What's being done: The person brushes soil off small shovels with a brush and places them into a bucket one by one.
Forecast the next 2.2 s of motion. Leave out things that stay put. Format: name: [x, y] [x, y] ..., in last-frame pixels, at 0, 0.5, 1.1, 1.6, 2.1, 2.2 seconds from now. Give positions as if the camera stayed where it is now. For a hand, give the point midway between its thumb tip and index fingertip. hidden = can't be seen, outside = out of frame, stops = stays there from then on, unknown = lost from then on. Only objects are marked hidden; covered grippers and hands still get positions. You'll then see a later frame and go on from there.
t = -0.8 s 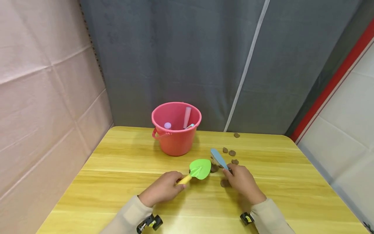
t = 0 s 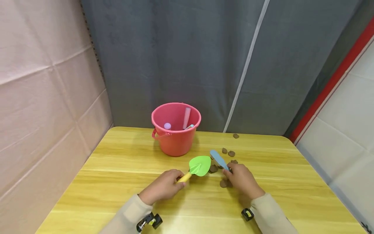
green toy shovel with yellow handle: [196, 168] [196, 169] [195, 163] [197, 161] [195, 159] [196, 155]
light blue brush: [220, 161] [200, 168] [216, 154] [203, 159] [220, 154] [221, 154]
left hand: [185, 185] [186, 184] [185, 178] [187, 174] [185, 173] [185, 170]
right hand: [225, 173] [210, 180] [221, 167] [211, 173] [226, 167] [228, 168]

